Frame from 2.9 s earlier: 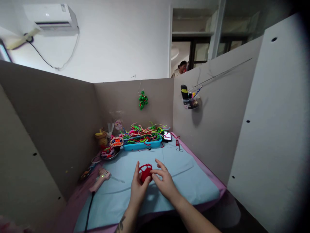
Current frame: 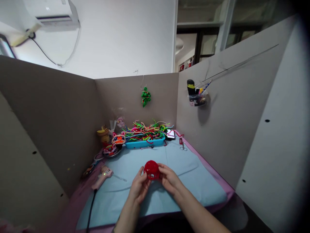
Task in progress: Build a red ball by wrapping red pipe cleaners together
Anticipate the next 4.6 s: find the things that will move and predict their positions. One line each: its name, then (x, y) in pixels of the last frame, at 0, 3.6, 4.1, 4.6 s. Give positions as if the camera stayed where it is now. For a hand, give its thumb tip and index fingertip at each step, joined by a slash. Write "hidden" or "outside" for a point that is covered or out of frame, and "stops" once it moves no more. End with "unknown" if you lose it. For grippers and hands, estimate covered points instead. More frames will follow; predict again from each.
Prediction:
red woven pipe cleaner ball: (152, 170) hidden hidden (140, 169)
red pipe cleaner: hidden (142, 129) (148, 110) (158, 112)
right hand: (158, 168)/(157, 165) (145, 131)/(144, 132) (150, 107)/(151, 108) (163, 108)/(163, 108)

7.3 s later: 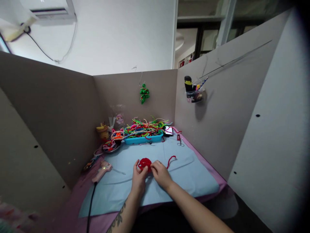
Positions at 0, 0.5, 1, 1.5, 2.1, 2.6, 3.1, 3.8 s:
red pipe cleaner: (169, 164) (170, 169) (171, 170) stops

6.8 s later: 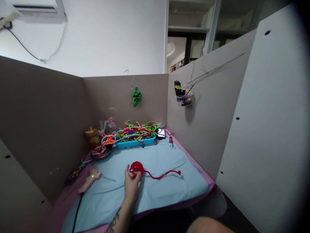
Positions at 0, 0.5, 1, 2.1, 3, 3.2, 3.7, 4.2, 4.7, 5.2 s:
red pipe cleaner: (160, 177) (161, 178) hidden (165, 179) (166, 179) (165, 179) (166, 178) (165, 178) (164, 178) (150, 195)

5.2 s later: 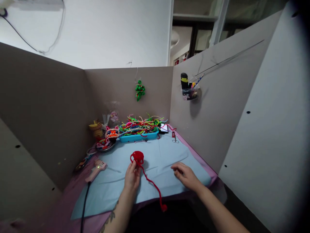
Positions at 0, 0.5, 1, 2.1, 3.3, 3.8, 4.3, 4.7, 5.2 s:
red woven pipe cleaner ball: (138, 158) (137, 159) (137, 161) (144, 155) stops
red pipe cleaner: (154, 184) (153, 182) (156, 173) (146, 166) (157, 171) (159, 171) (156, 166) (157, 168) (160, 174)
left hand: (136, 161)/(136, 160) (136, 161)/(135, 159) (135, 161)/(135, 160) (157, 175)/(159, 166) (155, 174)/(157, 170) (155, 173)/(158, 168) (153, 169)/(154, 163) (154, 171)/(155, 168) (151, 173)/(157, 174)
right hand: (174, 171)/(170, 169) (165, 201)/(157, 186) (166, 172)/(167, 162) (159, 173)/(160, 169) (158, 177)/(160, 175) (163, 172)/(166, 175) (165, 175)/(166, 163) (162, 173)/(163, 177) (166, 178)/(172, 183)

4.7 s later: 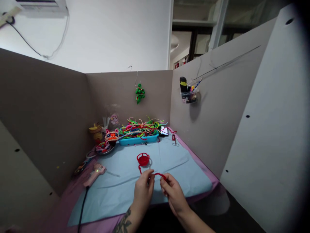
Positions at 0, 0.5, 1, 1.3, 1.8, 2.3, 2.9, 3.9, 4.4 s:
red woven pipe cleaner ball: (143, 159) (143, 159) (143, 159) (144, 159) (145, 163) (136, 164) (138, 164) (146, 167) (146, 169)
red pipe cleaner: (157, 173) (159, 180) (159, 176) (161, 174) (162, 176) (161, 171) (160, 176) (173, 173) (172, 169)
left hand: (153, 177)/(155, 173) (151, 178)/(157, 179) (155, 179)/(157, 172) (145, 164)/(148, 160) (150, 154)/(147, 150) (134, 160)/(134, 159) (137, 167)/(135, 162) (148, 171)/(144, 165) (146, 171)/(140, 166)
right hand: (162, 178)/(163, 183) (166, 184)/(172, 189) (165, 183)/(161, 174) (169, 176)/(167, 177) (172, 176)/(170, 178) (175, 168)/(174, 169) (169, 167)/(173, 161) (150, 167)/(148, 161) (149, 168)/(148, 164)

